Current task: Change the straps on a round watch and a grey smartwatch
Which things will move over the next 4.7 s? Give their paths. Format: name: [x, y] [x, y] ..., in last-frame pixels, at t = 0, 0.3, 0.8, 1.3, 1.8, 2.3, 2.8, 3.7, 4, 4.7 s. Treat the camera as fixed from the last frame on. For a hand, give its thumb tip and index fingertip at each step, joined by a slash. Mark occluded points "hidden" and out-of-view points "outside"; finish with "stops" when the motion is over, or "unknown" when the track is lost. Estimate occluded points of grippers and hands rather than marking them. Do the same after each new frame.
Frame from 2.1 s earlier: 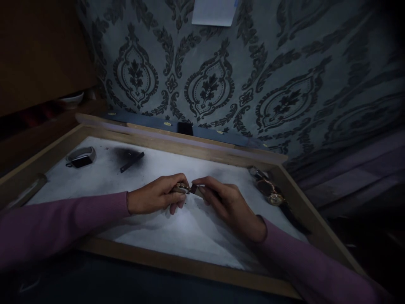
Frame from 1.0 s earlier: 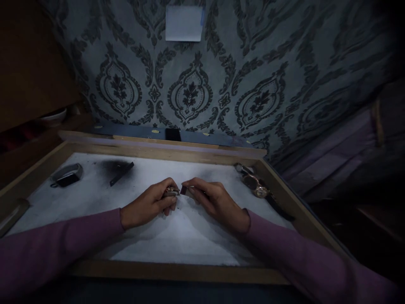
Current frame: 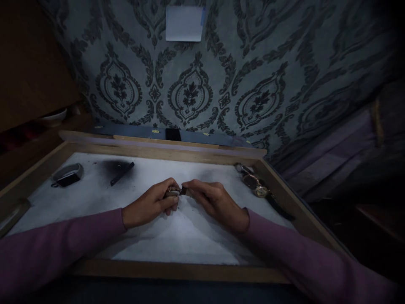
right hand: [191, 190]/[181, 190] [192, 191]/[182, 190] [194, 191]/[180, 191] [196, 193]/[178, 190] [192, 194]/[181, 193] [189, 194]/[190, 199] [188, 196]/[189, 201] [185, 197]/[187, 203] [186, 197]/[187, 203] [187, 197]/[183, 198]

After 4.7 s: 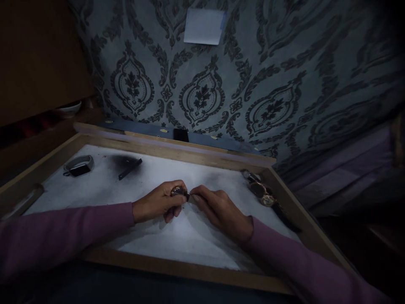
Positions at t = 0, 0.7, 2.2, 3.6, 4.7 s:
round metal watch case: [178, 192] [178, 191] [190, 188] stops
brown leather strap piece: [191, 198] [191, 198] [203, 195] stops
left hand: [191, 198]/[186, 200] [189, 198]/[186, 200] [202, 195]/[197, 196] stops
right hand: [194, 198]/[189, 199] [194, 198]/[189, 199] [206, 194]/[200, 198] [204, 195]/[199, 199] [204, 196]/[198, 200]

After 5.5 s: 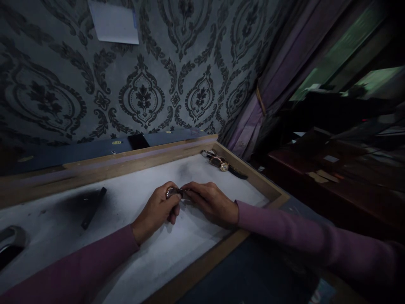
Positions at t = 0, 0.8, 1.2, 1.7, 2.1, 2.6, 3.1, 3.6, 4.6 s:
right hand: [186, 192]/[180, 194] [187, 192]/[179, 194] [187, 193]/[180, 196] [187, 194]/[181, 200] [186, 194]/[184, 202] [186, 194]/[185, 204] [186, 195]/[184, 203] [186, 195]/[183, 202] [186, 193]/[178, 196]

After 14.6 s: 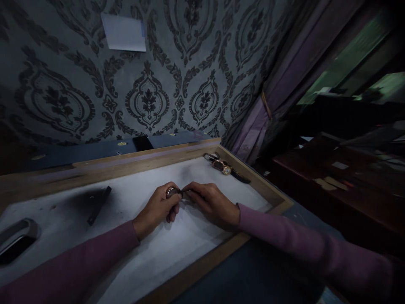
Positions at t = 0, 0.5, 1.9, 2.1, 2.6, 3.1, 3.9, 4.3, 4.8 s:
right hand: [187, 191]/[182, 195] [186, 193]/[182, 198] [187, 192]/[182, 196] [187, 193]/[181, 196] [186, 194]/[182, 198] [186, 192]/[181, 196] [188, 189]/[180, 189] stops

